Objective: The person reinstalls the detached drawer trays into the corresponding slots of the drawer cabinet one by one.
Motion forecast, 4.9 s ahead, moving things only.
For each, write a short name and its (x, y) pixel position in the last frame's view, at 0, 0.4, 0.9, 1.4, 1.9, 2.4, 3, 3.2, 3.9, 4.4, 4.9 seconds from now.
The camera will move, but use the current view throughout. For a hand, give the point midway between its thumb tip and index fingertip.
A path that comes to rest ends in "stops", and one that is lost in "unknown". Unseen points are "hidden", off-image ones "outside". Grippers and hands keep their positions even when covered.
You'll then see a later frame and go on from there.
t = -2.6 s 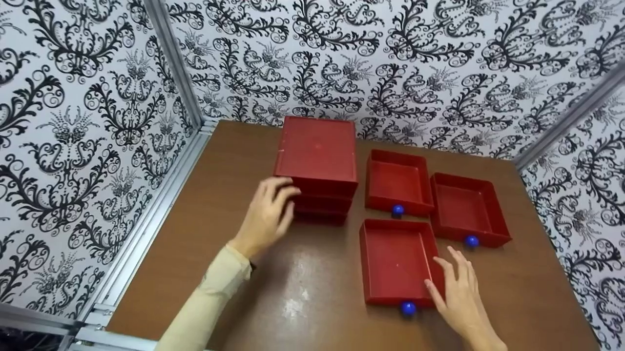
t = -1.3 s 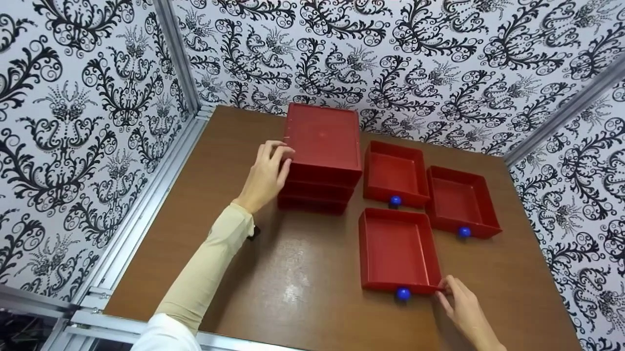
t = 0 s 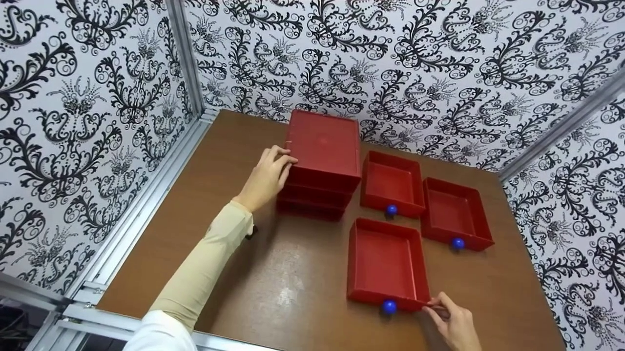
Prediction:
red drawer tray with blue knob: (387, 264) (378, 265) (367, 266) (352, 268) (339, 266) (329, 264) (322, 263) (320, 262) (321, 257) (318, 254) (316, 249)
right hand: (430, 310) (422, 311) (414, 310) (399, 306) (388, 304) (378, 300) (370, 296) (368, 294) (365, 289) (362, 285) (357, 282)

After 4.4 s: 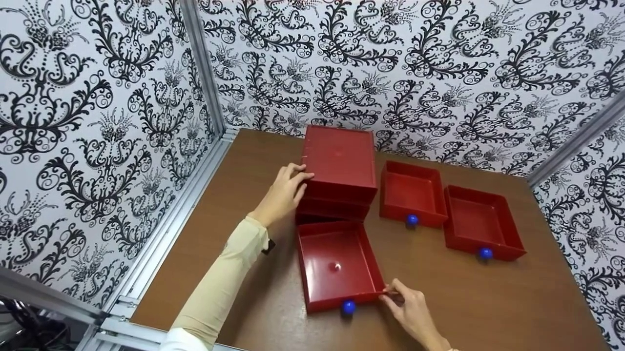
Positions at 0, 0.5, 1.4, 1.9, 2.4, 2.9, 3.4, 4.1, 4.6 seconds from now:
red drawer tray with blue knob: (338, 266) (335, 261) (329, 256) (327, 252) (324, 247) (325, 244) (325, 243) (325, 238) (326, 236)
right hand: (384, 298) (378, 295) (367, 290) (362, 286) (360, 281) (359, 274) (359, 270) (360, 261) (360, 256)

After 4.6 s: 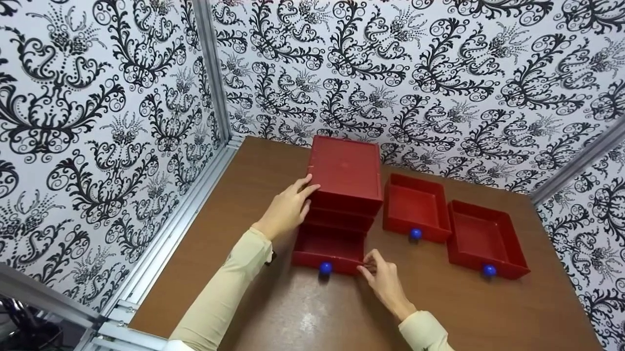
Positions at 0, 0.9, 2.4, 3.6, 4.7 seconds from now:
red drawer tray with blue knob: (329, 247) (331, 243) (333, 236) (334, 229) (333, 230)
right hand: (363, 268) (366, 257) (366, 245) (364, 241) (406, 235)

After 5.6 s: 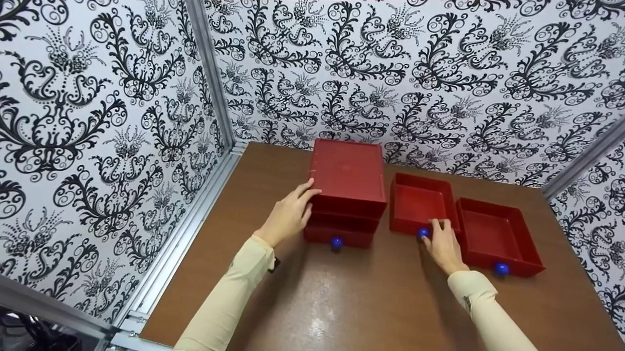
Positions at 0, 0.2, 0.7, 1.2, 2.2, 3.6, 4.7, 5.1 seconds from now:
red drawer tray with blue knob: (423, 205) (423, 205) (422, 205) (422, 207) (432, 228) (421, 269) (400, 279) (388, 281)
right hand: (429, 231) (429, 232) (429, 233) (429, 236) (439, 263) (435, 318) (419, 333) (407, 334)

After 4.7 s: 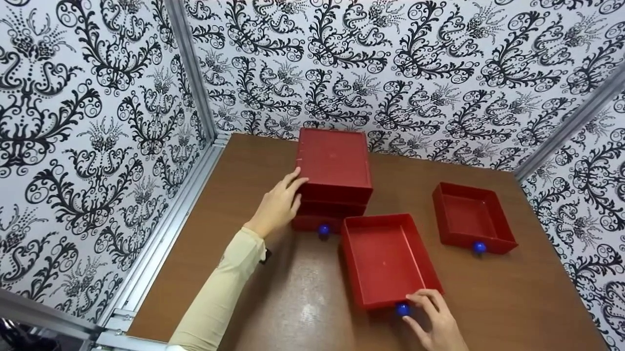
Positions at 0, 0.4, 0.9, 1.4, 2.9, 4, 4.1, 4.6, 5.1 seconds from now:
red drawer tray with blue knob: (389, 260) (377, 263) (360, 265) (348, 262) (336, 250) (328, 242) (328, 241) (325, 238) (326, 235)
right hand: (407, 310) (396, 311) (381, 313) (369, 309) (350, 295) (333, 286) (333, 285) (331, 279) (329, 274)

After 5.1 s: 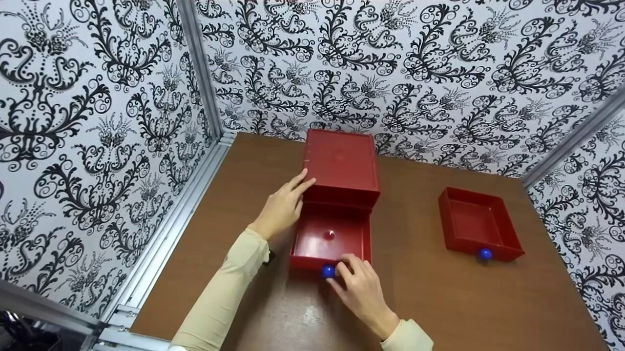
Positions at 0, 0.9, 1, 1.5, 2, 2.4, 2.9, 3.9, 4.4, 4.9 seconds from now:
red drawer tray with blue knob: (331, 238) (331, 232) (331, 232) (332, 230) (332, 229) (334, 225) (333, 221) (334, 216) stops
right hand: (333, 277) (334, 266) (333, 265) (333, 259) (333, 257) (337, 248) (335, 240) (337, 225) (337, 220) (336, 220)

